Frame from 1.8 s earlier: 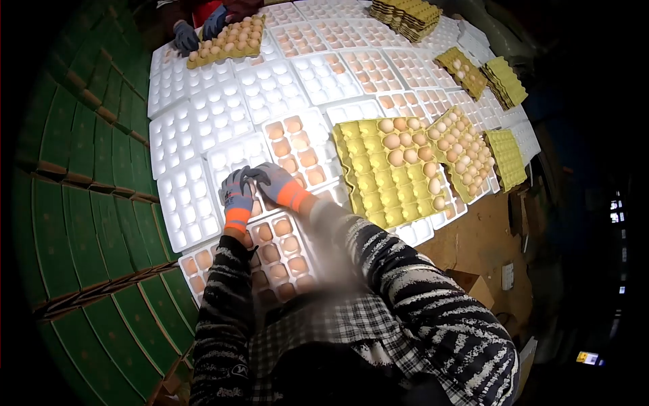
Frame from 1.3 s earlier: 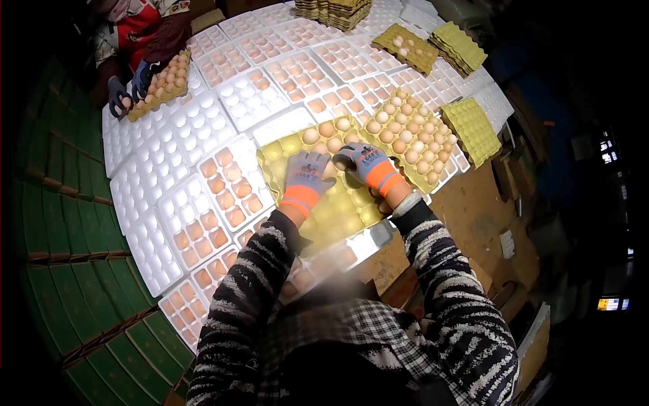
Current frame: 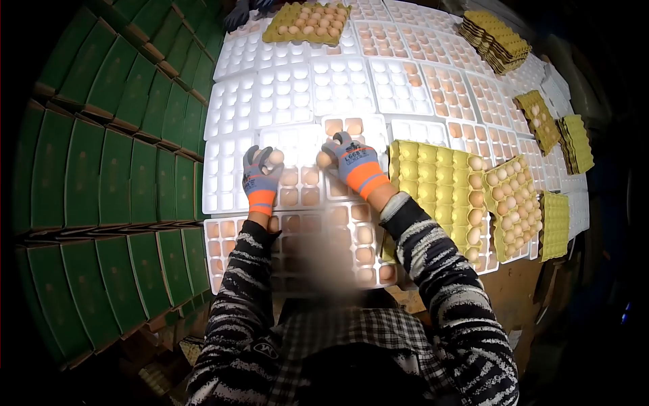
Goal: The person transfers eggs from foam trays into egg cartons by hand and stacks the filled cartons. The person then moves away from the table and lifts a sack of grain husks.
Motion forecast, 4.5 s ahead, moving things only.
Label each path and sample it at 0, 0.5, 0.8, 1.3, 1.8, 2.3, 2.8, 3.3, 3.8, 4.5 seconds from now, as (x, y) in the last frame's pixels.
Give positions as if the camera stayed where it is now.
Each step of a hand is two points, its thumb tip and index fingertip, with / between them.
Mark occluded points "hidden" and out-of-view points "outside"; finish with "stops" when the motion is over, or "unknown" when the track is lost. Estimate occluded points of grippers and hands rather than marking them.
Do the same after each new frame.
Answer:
yellow pulp egg tray: (436, 198) (436, 198) (436, 198) (436, 198) (436, 198) (436, 198) (436, 198) (436, 198) (436, 198) (448, 204)
handful of eggs: (274, 157) (271, 138) (292, 138) (274, 145) (274, 145) (274, 145) (274, 145) (274, 145) (274, 145) hidden
handful of eggs: (326, 158) (293, 144) (306, 135) (307, 145) (307, 145) (307, 145) (307, 145) (307, 145) (307, 145) hidden
handful of eggs: hidden hidden hidden (484, 167) (478, 165) (485, 212) (427, 200) (217, 206) (211, 186) hidden
handful of eggs: hidden hidden hidden (497, 185) (506, 226) (492, 255) (463, 238) (238, 196) (221, 183) hidden
left hand: (280, 166)/(271, 149) (274, 136)/(265, 115) (290, 135)/(293, 123) (465, 163)/(469, 143) (484, 171)/(489, 162) (484, 222)/(487, 210) (427, 214)/(427, 187) (223, 209)/(214, 192) (212, 178)/(208, 166) (216, 174)/(211, 160)
right hand: (330, 166)/(325, 149) (287, 145)/(288, 138) (301, 138)/(300, 125) (502, 186)/(499, 182) (504, 231)/(505, 211) (487, 266)/(493, 249) (458, 251)/(468, 222) (237, 200)/(234, 188) (220, 184)/(214, 176) (398, 247)/(419, 213)

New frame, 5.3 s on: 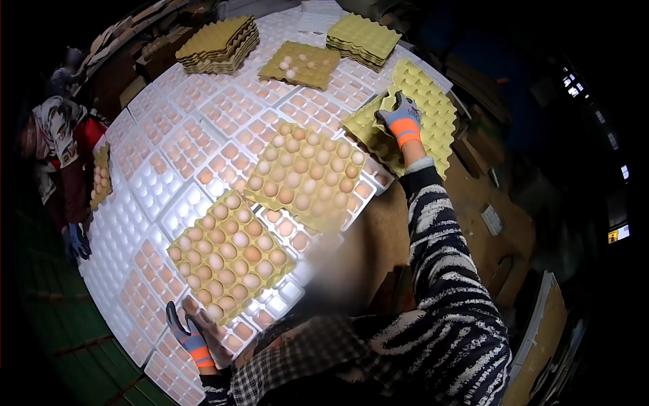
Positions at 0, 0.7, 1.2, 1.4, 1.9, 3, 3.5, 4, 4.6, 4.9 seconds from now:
yellow pulp egg tray: (418, 114) (392, 130) stops
handful of eggs: hidden (237, 282) (225, 259) (217, 256) (205, 244) (168, 218) (168, 218) (168, 218) hidden hidden
handful of eggs: hidden (267, 262) (249, 248) (246, 243) (216, 221) (190, 203) (190, 203) (190, 203) hidden hidden
handful of eggs: hidden hidden hidden hidden hidden (180, 227) (179, 244) (170, 253) (143, 235) (135, 223)
handful of eggs: hidden hidden hidden hidden hidden (190, 223) (195, 224) (210, 213) (151, 188) (146, 212)
left hand: (187, 317)/(170, 303) (259, 289)/(248, 274) (247, 276)/(234, 263) (217, 261)/(214, 254) (214, 254)/(200, 237) (183, 228)/(182, 213) (175, 243)/(175, 232) (172, 261)/(168, 242) (146, 235)/(140, 223) (137, 222)/(133, 212)
right hand: (377, 112)/(398, 93) (269, 280)/(258, 271) (256, 264)/(244, 250) (248, 252)/(240, 229) (222, 228)/(219, 208) (202, 229)/(193, 222) (203, 227)/(197, 216) (223, 213)/(217, 203) (157, 194)/(157, 188) (150, 214)/(148, 214)

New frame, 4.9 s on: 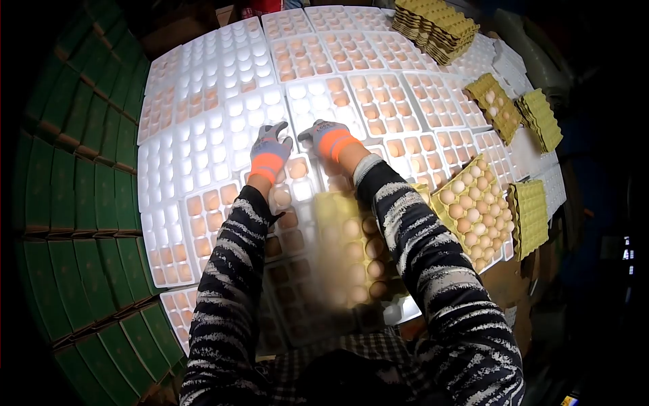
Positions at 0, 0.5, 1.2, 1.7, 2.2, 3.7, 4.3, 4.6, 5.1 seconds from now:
handful of eggs: (281, 137) (310, 131) hidden hidden hidden hidden hidden hidden hidden
handful of eggs: (313, 137) (334, 127) hidden hidden hidden hidden hidden hidden hidden
handful of eggs: hidden hidden (362, 201) (412, 187) (364, 242) (262, 149) hidden hidden hidden
handful of eggs: hidden hidden (459, 219) (455, 229) (424, 183) (282, 142) hidden hidden hidden
handful of eggs: hidden hidden hidden hidden hidden hidden (348, 226) (324, 247) (331, 257)
handful of eggs: hidden hidden hidden hidden hidden hidden (447, 268) (445, 282) (440, 285)
left hand: (287, 139)/(284, 123) (299, 136)/(301, 114) (372, 214)/(375, 192) (429, 199)/(427, 185) (380, 258)/(375, 237) (243, 134)/(246, 122) (355, 236)/(359, 214) (330, 257)/(336, 232) (340, 267)/(333, 250)
right hand: (313, 142)/(304, 138) (367, 127)/(359, 112) (460, 225)/(455, 211) (460, 241)/(457, 221) (434, 197)/(433, 175) (389, 151)/(394, 128) (441, 268)/(444, 254) (439, 287)/(440, 268) (433, 289)/(434, 269)

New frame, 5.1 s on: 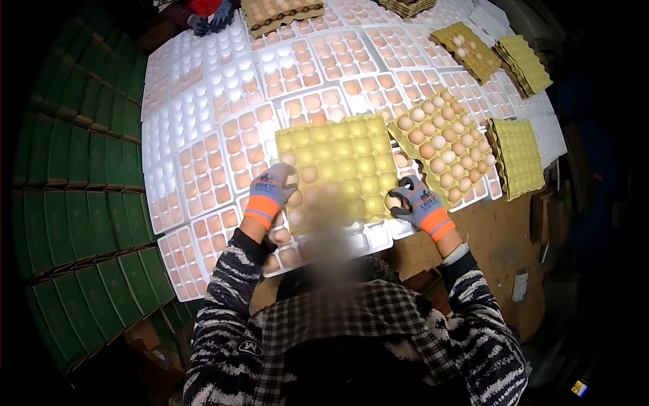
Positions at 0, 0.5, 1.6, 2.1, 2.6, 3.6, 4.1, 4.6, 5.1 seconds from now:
handful of eggs: (289, 181) (286, 160) (179, 125) (191, 129) hidden hidden hidden hidden hidden
handful of eggs: (394, 201) (357, 181) (190, 115) (179, 120) hidden hidden hidden hidden hidden
handful of eggs: hidden hidden hidden hidden (282, 196) (294, 212) (224, 207) (133, 199) (146, 184)
handful of eggs: hidden hidden hidden (272, 165) (311, 173) (304, 177) (275, 158) (196, 171) (156, 173)
left hand: (295, 188)/(289, 172) (288, 170)/(286, 151) (179, 124)/(178, 114) (183, 129)/(179, 116) (293, 207)/(298, 185) (306, 225)/(312, 205) (258, 220)/(249, 194) (152, 194)/(146, 182) (156, 178)/(151, 169)
right hand: (395, 212)/(394, 191) (354, 195)/(343, 170) (186, 117)/(188, 110) (208, 154)/(202, 142) (318, 183)/(310, 164) (318, 196)/(300, 189) (286, 178)/(277, 170) (201, 187)/(189, 179) (153, 178)/(150, 172)

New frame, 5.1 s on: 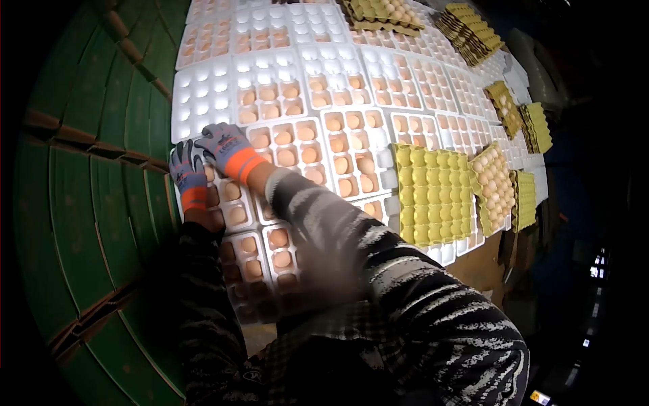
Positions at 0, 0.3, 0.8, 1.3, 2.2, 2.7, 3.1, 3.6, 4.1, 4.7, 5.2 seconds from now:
yellow pulp egg tray: (434, 195) (434, 195) (434, 195) (434, 194) (541, 198) (528, 200) stops
handful of eggs: (210, 148) (224, 146) (224, 146) hidden hidden hidden hidden hidden hidden hidden hidden
handful of eggs: hidden hidden hidden hidden hidden (506, 202) (510, 198) (510, 185) (516, 198) (457, 257) (466, 255)
handful of eggs: hidden hidden hidden hidden hidden (508, 218) (512, 220) (511, 209) (513, 206) (462, 251) (475, 249)
left hand: (193, 155)/(189, 140) (194, 157)/(189, 142) (305, 197)/(300, 172) (207, 148)/(196, 129) (417, 194)/(416, 170) (490, 209)/(498, 205) (501, 201)/(503, 199) (500, 187)/(500, 185) (500, 202)/(506, 188) (440, 263)/(452, 251) (467, 229)/(474, 217)
right hand: (206, 155)/(201, 144) (310, 156)/(307, 131) (306, 211)/(305, 179) (397, 221)/(410, 198) (530, 213)/(533, 200) (504, 224)/(505, 217) (509, 226)/(510, 217) (507, 213)/(509, 201) (508, 209)/(511, 202) (452, 259)/(449, 251) (502, 217)/(506, 207)

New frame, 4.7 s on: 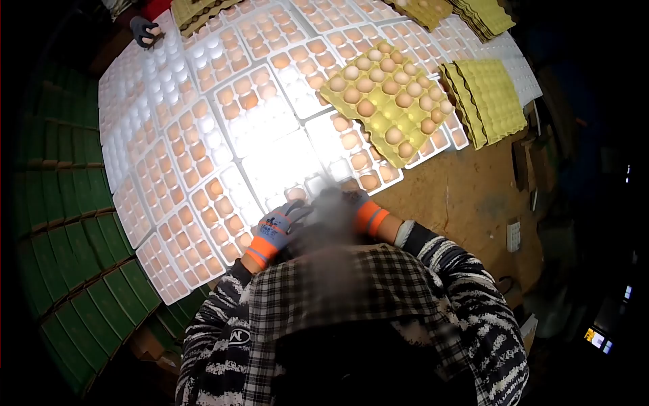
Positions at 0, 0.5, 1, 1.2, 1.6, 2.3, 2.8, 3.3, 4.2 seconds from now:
handful of eggs: hidden hidden (344, 86) (352, 93) (337, 82) (302, 158) (294, 150) hidden hidden
handful of eggs: hidden hidden (416, 93) (373, 79) (352, 71) (329, 150) (325, 158) hidden hidden
handful of eggs: hidden hidden hidden hidden hidden hidden hidden (394, 90) (420, 82)
handful of eggs: hidden hidden hidden hidden hidden hidden hidden (430, 125) (432, 101)
left hand: (297, 224)/(309, 206) (299, 176)/(306, 156) (347, 87)/(348, 80) (360, 99)/(347, 87) (342, 88)/(333, 72) (311, 166)/(313, 143) (293, 143)/(291, 123) (393, 107)/(408, 92) (418, 79)/(427, 79)
right hand: (322, 215)/(315, 205) (378, 137)/(379, 119) (402, 98)/(397, 78) (371, 90)/(363, 82) (356, 70)/(352, 68) (332, 165)/(324, 150) (316, 131)/(307, 122) (428, 129)/(431, 120) (423, 110)/(436, 96)

